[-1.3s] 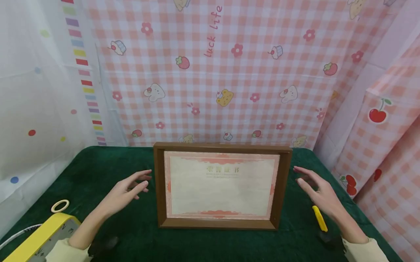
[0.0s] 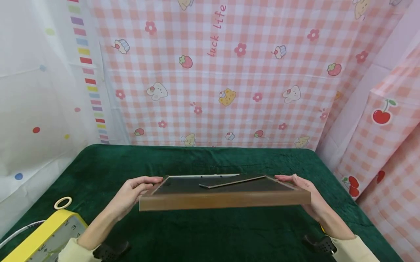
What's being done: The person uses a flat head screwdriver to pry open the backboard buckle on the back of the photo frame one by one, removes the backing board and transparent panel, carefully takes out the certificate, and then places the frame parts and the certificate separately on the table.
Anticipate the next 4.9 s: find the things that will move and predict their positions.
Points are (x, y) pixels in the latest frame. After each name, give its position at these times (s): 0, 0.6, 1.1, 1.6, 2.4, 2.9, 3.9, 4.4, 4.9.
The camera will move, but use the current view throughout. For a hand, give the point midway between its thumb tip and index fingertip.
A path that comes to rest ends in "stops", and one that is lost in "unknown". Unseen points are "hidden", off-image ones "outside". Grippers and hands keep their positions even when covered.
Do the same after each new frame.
brown wooden photo frame: (223, 189) (220, 202) (219, 204) (219, 206) (218, 202) (220, 199) (221, 205) (222, 201) (222, 201)
left hand: (159, 179) (167, 186) (171, 189) (173, 200) (168, 215) (163, 197) (182, 182) (186, 178) (187, 182)
right hand: (280, 174) (271, 183) (265, 189) (262, 179) (253, 169) (264, 176) (260, 202) (260, 206) (258, 201)

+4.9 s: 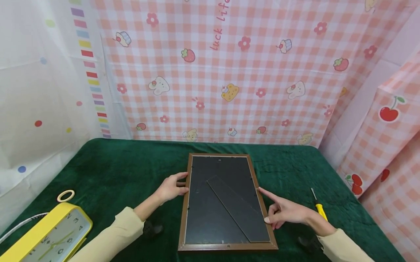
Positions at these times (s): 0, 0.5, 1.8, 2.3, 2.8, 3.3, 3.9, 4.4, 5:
yellow-handled flat head screwdriver: (319, 207) (319, 207) (312, 206) (304, 189) (283, 175) (250, 157) (223, 158) (212, 163) (211, 165)
right hand: (260, 198) (260, 196) (310, 209) (301, 181) (288, 160) (260, 145) (234, 148) (222, 155) (221, 158)

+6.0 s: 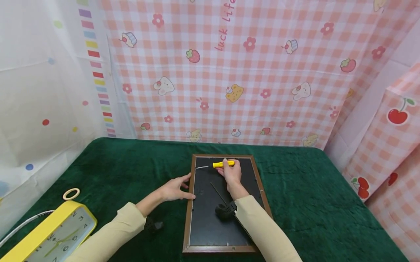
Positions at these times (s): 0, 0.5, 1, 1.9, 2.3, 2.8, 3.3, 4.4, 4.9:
yellow-handled flat head screwdriver: (216, 165) (215, 163) (209, 157) (199, 154) (197, 152) (197, 153) (203, 153) (222, 194) (217, 200)
left hand: (193, 182) (193, 182) (193, 182) (193, 182) (193, 182) (193, 182) (193, 182) (188, 215) (188, 226)
right hand: (224, 158) (220, 156) (212, 149) (199, 146) (195, 145) (196, 147) (202, 147) (227, 184) (223, 191)

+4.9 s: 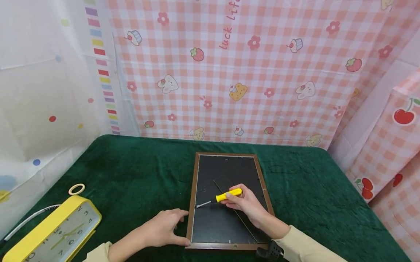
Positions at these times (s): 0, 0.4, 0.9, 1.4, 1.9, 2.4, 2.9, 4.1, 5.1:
yellow-handled flat head screwdriver: (220, 198) (219, 198) (219, 201) (216, 198) (213, 196) (207, 193) (210, 194) (200, 193) (203, 195)
right hand: (226, 189) (224, 189) (224, 193) (219, 191) (214, 191) (204, 189) (208, 188) (196, 189) (199, 191)

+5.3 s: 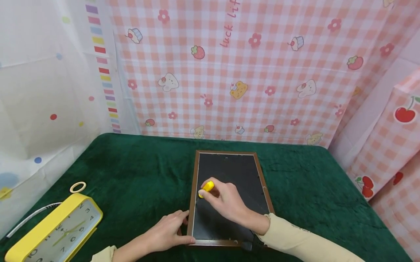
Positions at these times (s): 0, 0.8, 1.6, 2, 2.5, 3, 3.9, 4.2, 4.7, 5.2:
yellow-handled flat head screwdriver: (203, 193) (239, 173) (261, 173) (267, 177) (251, 190) (236, 203) (229, 205) (228, 205) (229, 207) (232, 209)
left hand: (193, 222) (194, 221) (192, 219) (199, 223) (210, 235) (213, 236) stops
right hand: (201, 187) (239, 167) (264, 163) (268, 168) (250, 171) (233, 182) (222, 184) (220, 185) (221, 186) (226, 189)

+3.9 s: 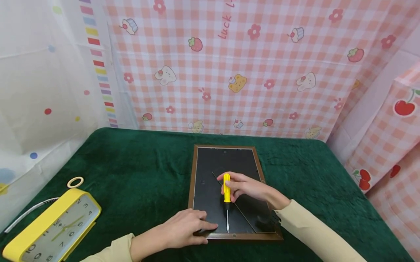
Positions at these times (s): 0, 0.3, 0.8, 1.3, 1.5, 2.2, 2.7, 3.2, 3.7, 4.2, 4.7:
yellow-handled flat head screwdriver: (227, 199) (226, 200) (227, 202) (231, 204) (231, 207) (232, 222) (232, 215) (236, 206) (255, 191) (268, 181) (273, 188)
left hand: (212, 231) (212, 231) (213, 230) (213, 230) (213, 230) (213, 230) (213, 231) (213, 231) (213, 230) (213, 229) (192, 164)
right hand: (220, 179) (218, 180) (219, 181) (224, 184) (225, 189) (226, 211) (226, 199) (232, 187) (251, 172) (265, 163) (269, 171)

